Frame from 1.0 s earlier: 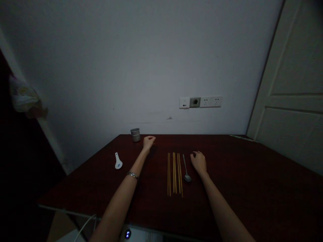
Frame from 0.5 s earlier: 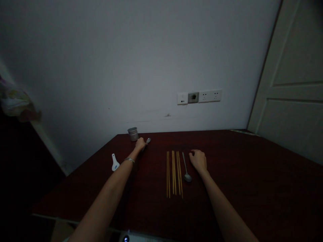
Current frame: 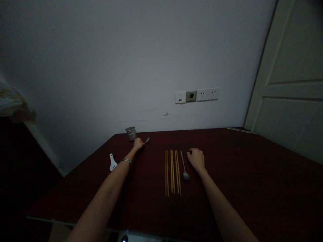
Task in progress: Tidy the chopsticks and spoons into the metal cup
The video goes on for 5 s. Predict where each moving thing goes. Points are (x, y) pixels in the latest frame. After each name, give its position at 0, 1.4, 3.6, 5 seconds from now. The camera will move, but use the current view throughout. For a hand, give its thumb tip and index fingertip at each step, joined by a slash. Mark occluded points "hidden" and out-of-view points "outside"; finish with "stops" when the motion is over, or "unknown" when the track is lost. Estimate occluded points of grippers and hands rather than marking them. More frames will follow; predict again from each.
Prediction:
large metal spoon: (146, 142) (174, 149) hidden (191, 162)
left hand: (145, 144)/(144, 145) (167, 149)/(169, 148) (158, 148)/(158, 150) (158, 149)/(158, 150)
right hand: (189, 152)/(189, 151) (171, 146)/(169, 147) unknown

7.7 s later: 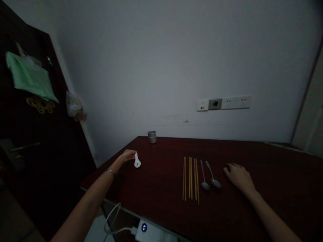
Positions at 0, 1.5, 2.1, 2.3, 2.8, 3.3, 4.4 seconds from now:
white ceramic soup spoon: (137, 161) (200, 163) (207, 168) (208, 169) (212, 168) (222, 172) (223, 174)
left hand: (137, 152)/(138, 153) (200, 150)/(201, 150) (207, 153)/(208, 153) (207, 153)/(208, 153) (205, 150)/(206, 150) (174, 143)/(177, 143) (173, 148)/(174, 147)
right hand: (226, 168)/(227, 166) (215, 156)/(213, 158) (208, 160)/(209, 165) (208, 161)/(208, 164) (211, 161)/(211, 163) (220, 166)/(222, 169) (221, 167)/(224, 172)

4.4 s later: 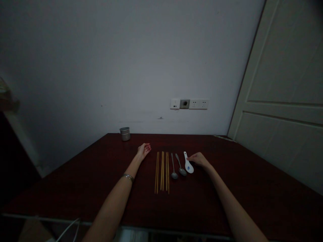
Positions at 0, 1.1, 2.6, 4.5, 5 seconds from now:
right hand: (187, 158)/(189, 162) (187, 159)/(188, 161) (198, 157)/(199, 153) (198, 159)/(200, 156) (197, 157)/(199, 156)

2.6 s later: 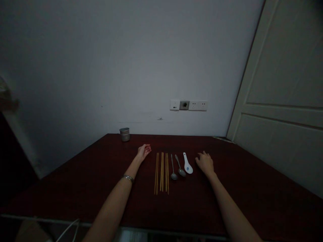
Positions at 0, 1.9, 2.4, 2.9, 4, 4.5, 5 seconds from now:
metal cup: (125, 134) hidden hidden (136, 132) (171, 143) stops

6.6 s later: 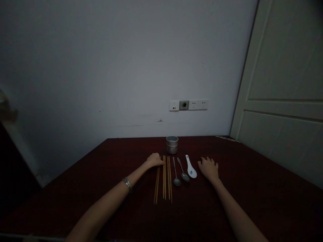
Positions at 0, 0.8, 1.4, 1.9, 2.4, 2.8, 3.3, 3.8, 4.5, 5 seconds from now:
pair of wooden chopsticks: (157, 180) (168, 151) (169, 142) (166, 137) (166, 134) (167, 134) (168, 136) (168, 136) (166, 137) (166, 138)
left hand: (163, 164)/(159, 163) (170, 133)/(166, 136) (170, 123)/(171, 124) (170, 124)/(171, 125) (171, 125)/(173, 126) (171, 127)/(175, 127) (172, 129)/(174, 131) stops
right hand: (200, 162)/(202, 159) (163, 148)/(162, 148) (165, 140)/(162, 140) (170, 142)/(166, 141) (171, 118)/(170, 114) (170, 120)/(168, 117) (170, 122)/(167, 120) (169, 122)/(169, 120) (168, 124)/(167, 118) (168, 125)/(168, 126)

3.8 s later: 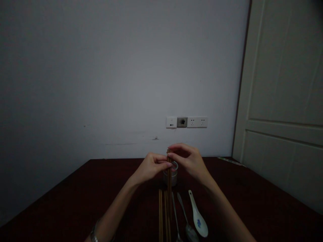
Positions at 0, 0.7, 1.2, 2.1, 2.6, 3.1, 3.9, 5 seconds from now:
pair of wooden chopsticks: (169, 186) (167, 189) (166, 189) (167, 154) (168, 148) (167, 157) stops
left hand: (172, 165)/(176, 166) (172, 166)/(174, 168) (171, 167)/(174, 169) (156, 155)/(157, 157) (150, 155)/(151, 159) (152, 156)/(152, 161) (152, 158)/(153, 162) (157, 172)/(154, 177)
right hand: (170, 155)/(169, 150) (168, 157)/(166, 147) (168, 158)/(167, 159) (167, 132)/(168, 133) (168, 130)/(169, 131) (165, 142)/(166, 142) (166, 143)/(166, 142) (194, 165)/(193, 164)

